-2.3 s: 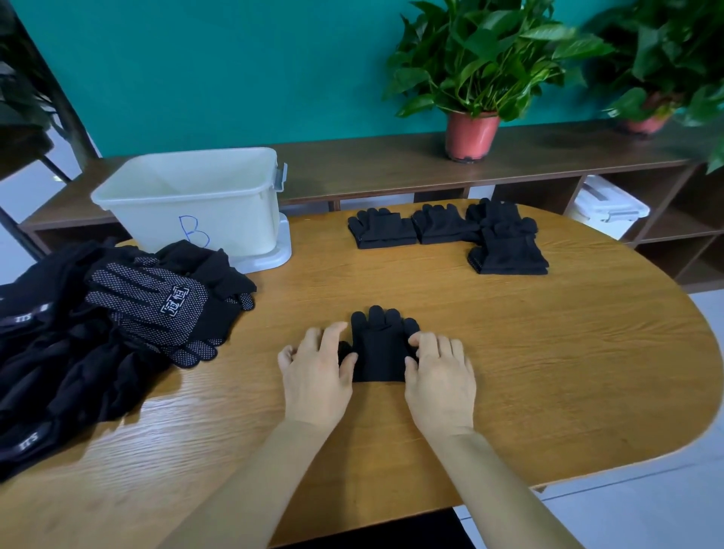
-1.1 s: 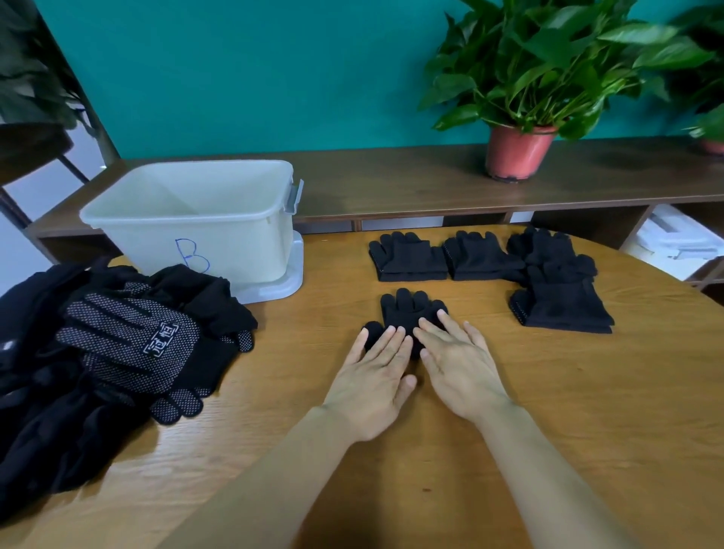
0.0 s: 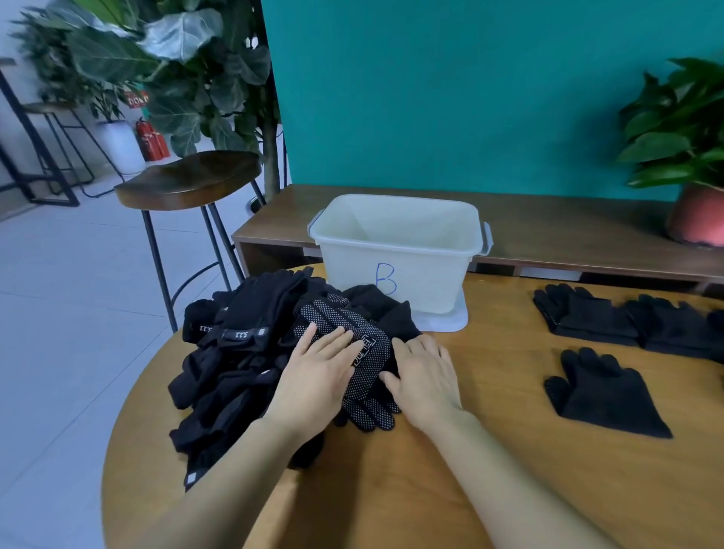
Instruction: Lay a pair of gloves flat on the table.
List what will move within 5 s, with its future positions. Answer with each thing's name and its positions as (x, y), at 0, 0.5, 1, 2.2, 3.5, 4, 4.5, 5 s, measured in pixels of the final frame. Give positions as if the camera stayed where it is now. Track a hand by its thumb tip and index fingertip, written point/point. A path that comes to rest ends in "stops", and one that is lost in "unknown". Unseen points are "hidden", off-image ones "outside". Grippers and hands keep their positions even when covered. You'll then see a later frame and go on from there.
black dotted glove: (356, 343) (365, 350) (475, 465) (577, 479) (540, 530) stops
black dotted glove: (390, 315) (390, 315) (390, 315) (390, 315) (390, 315) (390, 315) (414, 343) (415, 327)
left hand: (347, 366)/(356, 349) (397, 443)/(379, 361) (443, 413)/(446, 397) (549, 507)/(549, 522) outside/(515, 445) (429, 427)/(410, 364) (406, 367)/(412, 337) (420, 300)/(424, 310)
right hand: (378, 363)/(391, 340) (402, 357)/(413, 324) (512, 390)/(532, 362) (634, 537)/outside outside/(586, 449) (486, 407)/(487, 361) (443, 346)/(442, 319) (452, 338)/(462, 296)

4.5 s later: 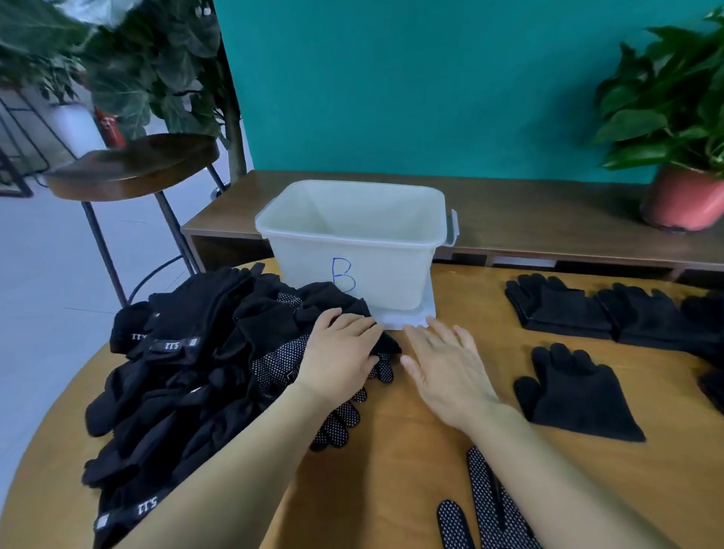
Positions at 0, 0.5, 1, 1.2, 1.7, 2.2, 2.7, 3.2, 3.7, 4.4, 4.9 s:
black dotted glove: (379, 343) (374, 329) (439, 411) (505, 453) (562, 434) (535, 397) (539, 500) (532, 548) (562, 514) (546, 421) (535, 535)
left hand: (368, 371)/(374, 338) (375, 301)/(379, 311) (426, 329)/(426, 357) (473, 386)/(470, 414) (526, 389)/(526, 394) (511, 381)/(509, 384) (499, 512)/(509, 540) outside (536, 526)/(540, 532) (510, 417)/(492, 427) outside
right hand: (404, 348)/(405, 318) (410, 342)/(423, 293) (487, 331)/(496, 382) (527, 404)/(512, 416) (586, 369)/(641, 416) (555, 374)/(587, 419) (565, 522)/outside outside (592, 516)/(601, 545) (582, 415)/(628, 455) outside

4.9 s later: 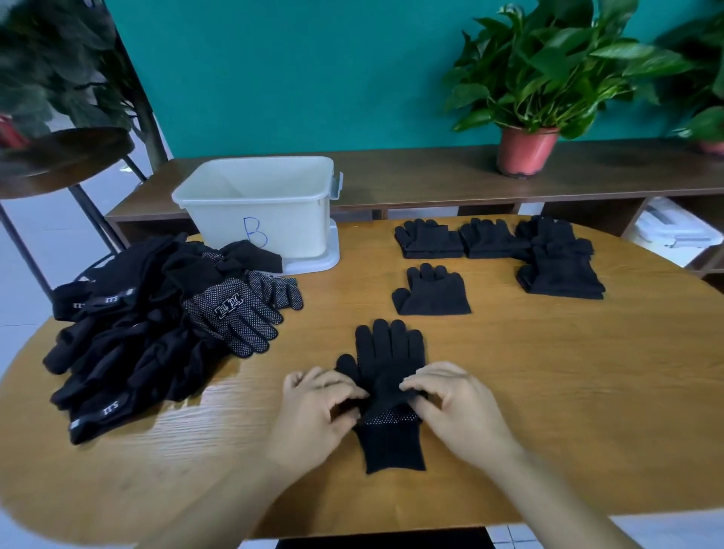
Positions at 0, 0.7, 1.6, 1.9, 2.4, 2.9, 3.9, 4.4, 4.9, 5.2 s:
black dotted glove: (391, 439) (391, 439) (391, 439) (391, 439) (391, 439) (391, 439) (387, 435) (385, 415) (389, 387) (390, 385)
black dotted glove: (386, 368) (386, 398) (387, 398) (387, 399) (387, 398) (383, 394) (384, 399) (383, 388) (389, 373) (389, 372)
left hand: (361, 413)/(369, 400) (350, 417)/(356, 419) (351, 418)/(362, 423) (351, 419)/(362, 424) (335, 409)/(359, 412) (372, 387)/(360, 342) (387, 467)/(383, 458) (383, 465)/(374, 399) (366, 372)/(350, 343) (348, 379)/(352, 363)
right hand: (409, 398)/(396, 387) (420, 446)/(399, 427) (423, 440)/(403, 422) (424, 442)/(406, 425) (430, 423)/(404, 407) (386, 390)/(394, 341) (388, 465)/(391, 400) (412, 429)/(403, 411) (408, 378)/(415, 362) (423, 387)/(420, 375)

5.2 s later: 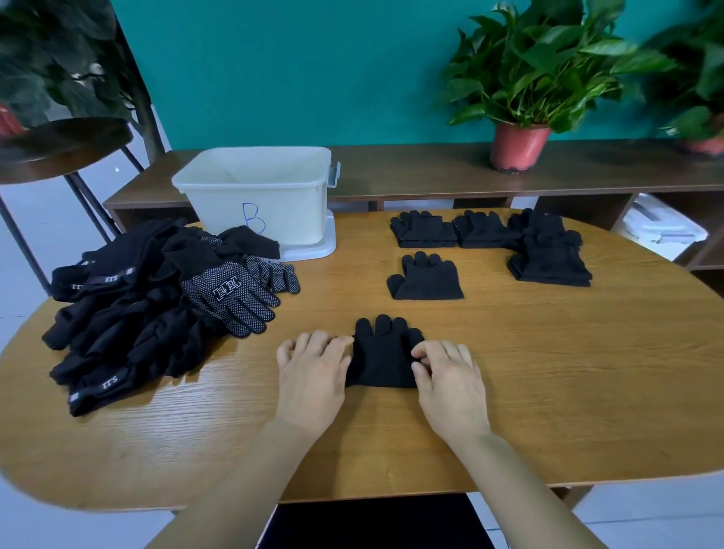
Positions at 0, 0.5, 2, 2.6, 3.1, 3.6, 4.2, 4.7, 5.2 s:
folded pair of black gloves: (428, 278) (428, 278) (428, 278) (428, 278) (428, 278) (429, 292) (452, 294) (478, 289) (481, 278)
black dotted glove: (384, 362) (382, 360) (412, 282) (426, 285) (426, 285) (427, 279) (455, 272) (485, 262) (484, 264)
black dotted glove: (384, 353) (382, 351) (412, 275) (426, 279) (426, 279) (425, 278) (449, 276) (477, 270) (482, 267)
left hand: (343, 358)/(347, 342) (368, 391)/(366, 352) (376, 272)/(398, 237) (409, 214)/(427, 184) (397, 295)/(416, 264) (390, 288)/(421, 257) (442, 287)/(450, 266) (474, 274)/(482, 253) (424, 278)/(424, 261)
right hand: (416, 365)/(413, 353) (384, 388)/(389, 340) (444, 307)/(430, 270) (462, 241)/(451, 215) (451, 297)/(441, 268) (458, 283)/(438, 242) (475, 305)/(461, 279) (502, 281)/(490, 269) (475, 297)/(464, 262)

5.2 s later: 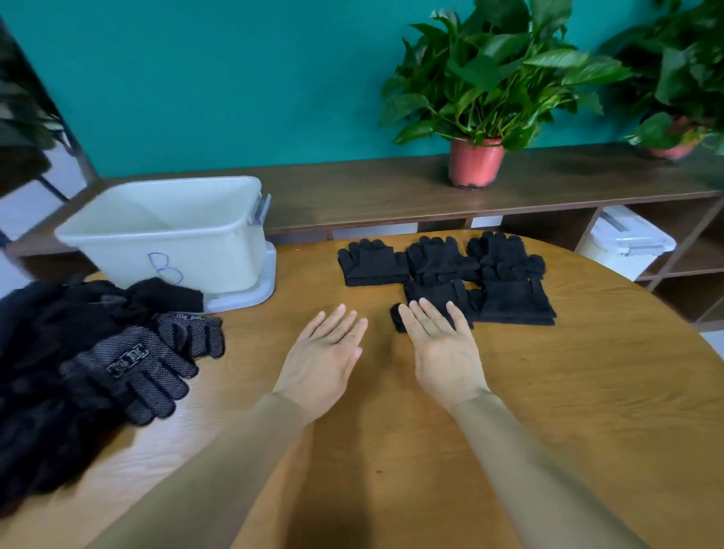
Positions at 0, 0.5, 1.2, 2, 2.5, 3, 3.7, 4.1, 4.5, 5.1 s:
black dotted glove: (127, 364) (127, 364) (127, 364) (109, 354) (141, 337) (198, 349) (289, 392) (318, 334) (318, 431) (325, 441)
left hand: (356, 342)/(364, 312) (176, 405)/(187, 378) (91, 341)/(66, 304) (68, 326)/(53, 279) (97, 310)/(105, 298) (185, 322)/(182, 314) (243, 353)/(249, 368) (284, 335)/(265, 353) (290, 488)/(300, 476) (292, 501)/(293, 411)
right hand: (427, 347)/(412, 309) (274, 390)/(253, 354) (131, 340)/(122, 315) (89, 320)/(81, 268) (142, 288)/(157, 295) (149, 297)/(170, 309) (283, 332)/(327, 340) (322, 332)/(358, 343) (327, 495)/(312, 475) (299, 480)/(321, 404)

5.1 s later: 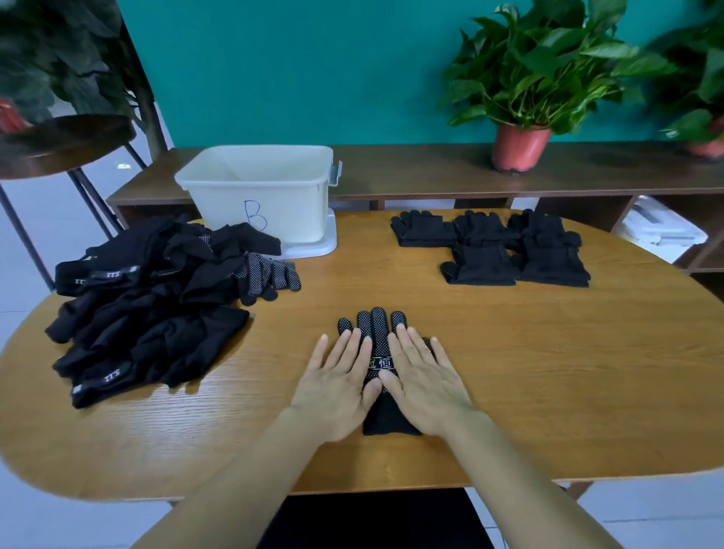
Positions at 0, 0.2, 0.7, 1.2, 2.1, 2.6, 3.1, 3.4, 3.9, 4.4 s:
black dotted glove: hidden hidden hidden hidden (229, 247) (217, 206) (286, 264) (327, 291) (419, 286) (479, 311)
left hand: (382, 376)/(368, 328) (376, 379)/(365, 328) (325, 340)/(309, 288) (241, 306)/(243, 263) (209, 261)/(209, 248) (214, 186)/(209, 211) (272, 235)/(265, 253) (312, 264)/(307, 278) (384, 289)/(389, 283) (447, 326)/(458, 318)
right hand: (384, 365)/(391, 325) (387, 368)/(393, 327) (368, 313)/(375, 271) (311, 288)/(314, 249) (247, 258)/(238, 249) (219, 181)/(223, 172) (317, 212)/(339, 228) (358, 236)/(379, 256) (458, 227)/(478, 246) (517, 325)/(514, 321)

